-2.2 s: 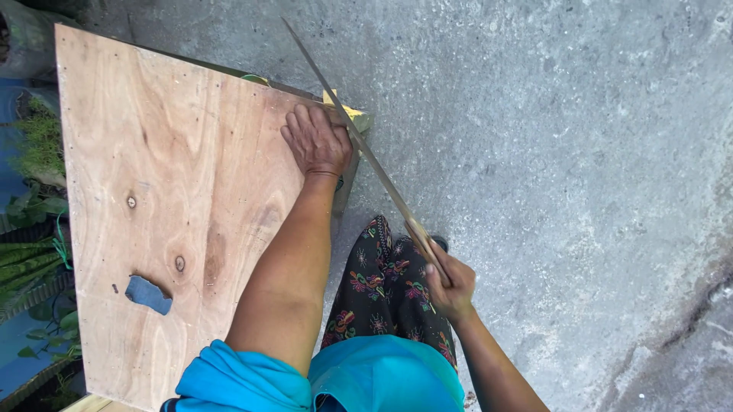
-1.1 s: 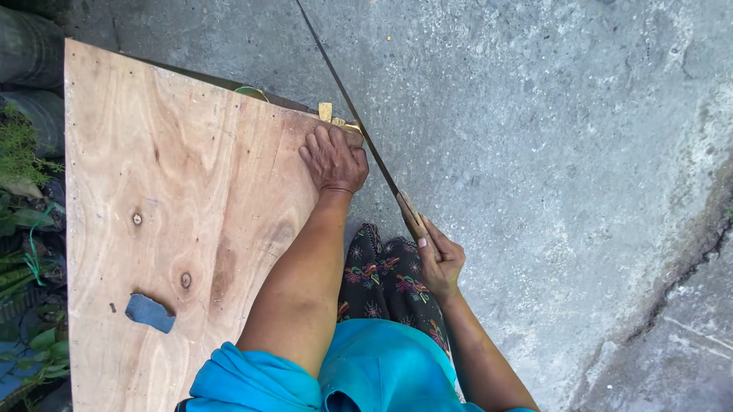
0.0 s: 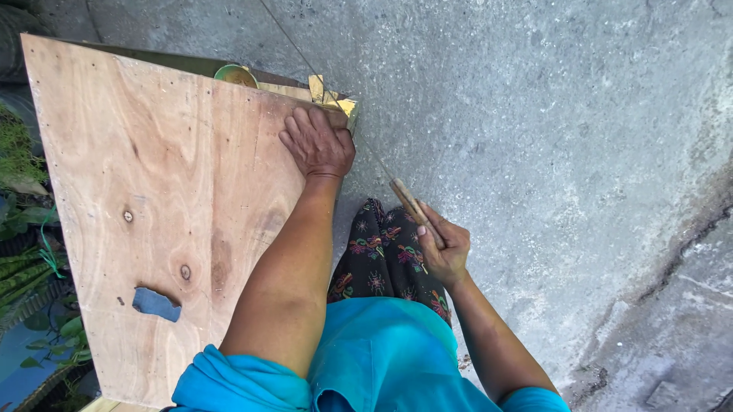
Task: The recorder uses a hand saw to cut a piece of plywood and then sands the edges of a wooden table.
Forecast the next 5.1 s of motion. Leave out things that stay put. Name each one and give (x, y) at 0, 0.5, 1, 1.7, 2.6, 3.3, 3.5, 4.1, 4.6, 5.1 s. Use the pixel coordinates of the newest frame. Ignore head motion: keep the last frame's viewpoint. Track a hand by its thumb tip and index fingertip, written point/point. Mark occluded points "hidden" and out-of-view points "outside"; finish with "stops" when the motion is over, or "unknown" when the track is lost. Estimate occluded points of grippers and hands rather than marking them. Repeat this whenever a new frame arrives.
hand saw with wooden handle: (360, 135) (350, 75) (388, 61) (419, 28) outside outside outside outside outside outside
left hand: (339, 128)/(322, 120) (335, 127)/(315, 117) (323, 107)/(287, 123) (331, 113)/(275, 128) (348, 96)/(280, 116) (140, 47)/(138, 51) (57, 36)/(52, 36) (28, 23)/(36, 38) (31, 20)/(43, 42) (29, 24)/(46, 44)
right hand: (418, 226)/(420, 204) (407, 142)/(406, 112) (478, 57)/(477, 81) (514, 31)/(521, 52) outside outside outside outside outside outside

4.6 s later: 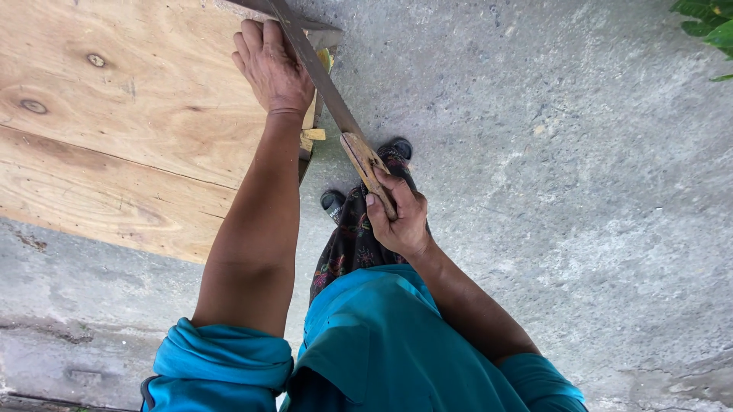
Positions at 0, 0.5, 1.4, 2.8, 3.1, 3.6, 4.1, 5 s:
hand saw with wooden handle: (329, 94) (329, 94) (326, 91) (330, 89) (322, 76) (341, 107) (335, 89) (307, 51)
right hand: (372, 195)/(378, 171) (376, 197)/(381, 173) (368, 192)/(374, 167) (376, 193)/(384, 169) (367, 180)/(375, 156) (393, 210)/(398, 187) (383, 189)/(390, 166) (362, 157)/(367, 131)

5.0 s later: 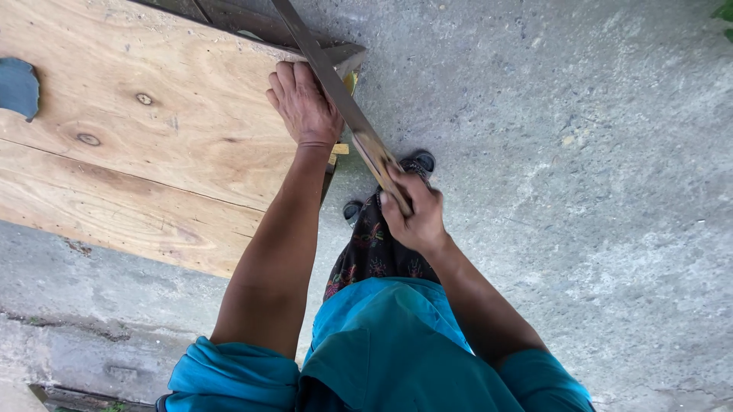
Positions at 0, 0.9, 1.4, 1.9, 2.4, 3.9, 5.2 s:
hand saw with wooden handle: (338, 94) (331, 83) (339, 59) (394, 100) (413, 123) (163, 159) (19, 138)
left hand: (334, 72)/(316, 73) (336, 74)/(317, 74) (331, 81)/(320, 80) (349, 76)/(324, 52) (343, 81)/(343, 70) (173, 202)/(131, 205) (326, 172)/(320, 209)
right hand: (389, 191)/(394, 167) (382, 182)/(389, 159) (385, 153)/(389, 132) (415, 176)/(421, 154) (459, 239)/(467, 215) (290, 258)/(251, 226) (90, 88)/(54, 77)

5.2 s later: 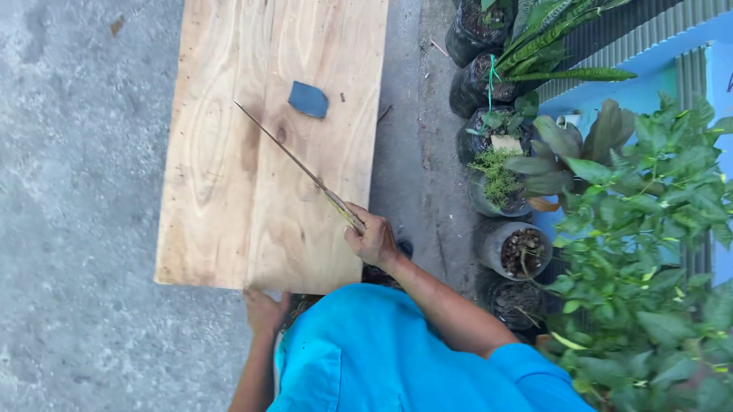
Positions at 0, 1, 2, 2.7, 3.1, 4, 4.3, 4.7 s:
hand saw with wooden handle: (312, 176) (470, 42) outside outside outside outside outside outside
left hand: (288, 290)/(252, 287) (368, 122)/(361, 126) outside outside outside outside outside outside
right hand: (348, 226)/(346, 201) (494, 93)/(499, 72) outside outside outside outside outside outside

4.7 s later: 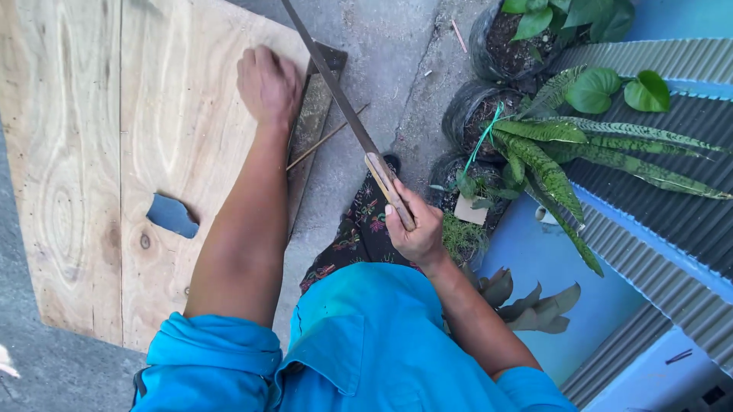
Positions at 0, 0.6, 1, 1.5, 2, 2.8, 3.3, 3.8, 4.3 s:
hand saw with wooden handle: (348, 112) (358, 122) (327, 82) (322, 75) (316, 59) (338, 15) (322, 48) (286, 191) (372, 133)
left hand: (287, 61)/(278, 65) (295, 76)/(283, 80) (292, 79)/(282, 81) (292, 79)/(283, 81) (294, 83)/(284, 84) (295, 80)/(285, 80) (293, 78)/(284, 80) (261, 170)/(255, 153) (272, 201)/(263, 179)
right hand: (389, 204)/(397, 178) (396, 212)/(405, 185) (365, 169)/(373, 144) (361, 169)/(372, 142) (355, 161)/(366, 132) (364, 94)/(371, 79) (317, 133)/(338, 109) (267, 265)/(293, 235) (383, 196)/(376, 185)

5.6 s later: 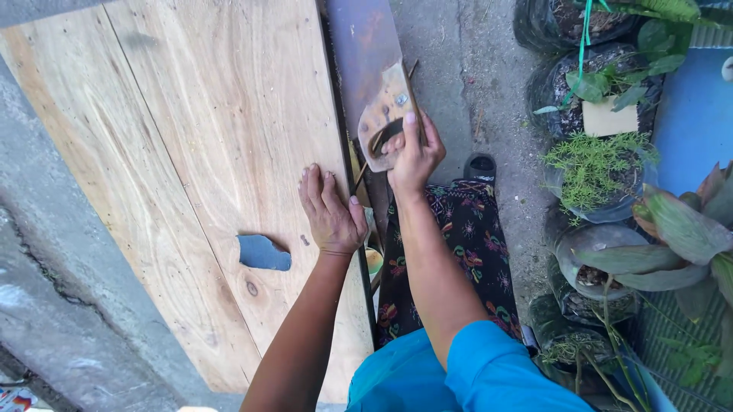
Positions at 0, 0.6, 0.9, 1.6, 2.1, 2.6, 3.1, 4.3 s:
hand saw with wooden handle: (369, 51) (378, 47) (368, 41) (367, 16) (363, 13) (361, 23) outside outside
left hand: (353, 195)/(329, 170) (353, 193)/(331, 168) (353, 194)/(330, 168) (354, 198)/(329, 170) (359, 196)/(327, 164) (336, 152)/(326, 151) (333, 149)/(321, 142) (333, 152)/(320, 141)
right hand: (411, 104)/(409, 93) (425, 104)/(416, 103) (414, 84)/(405, 79) (421, 71)/(411, 92) (417, 84)/(410, 110) (415, 103)/(407, 116) (394, 69)/(389, 89) (394, 45)/(391, 68)

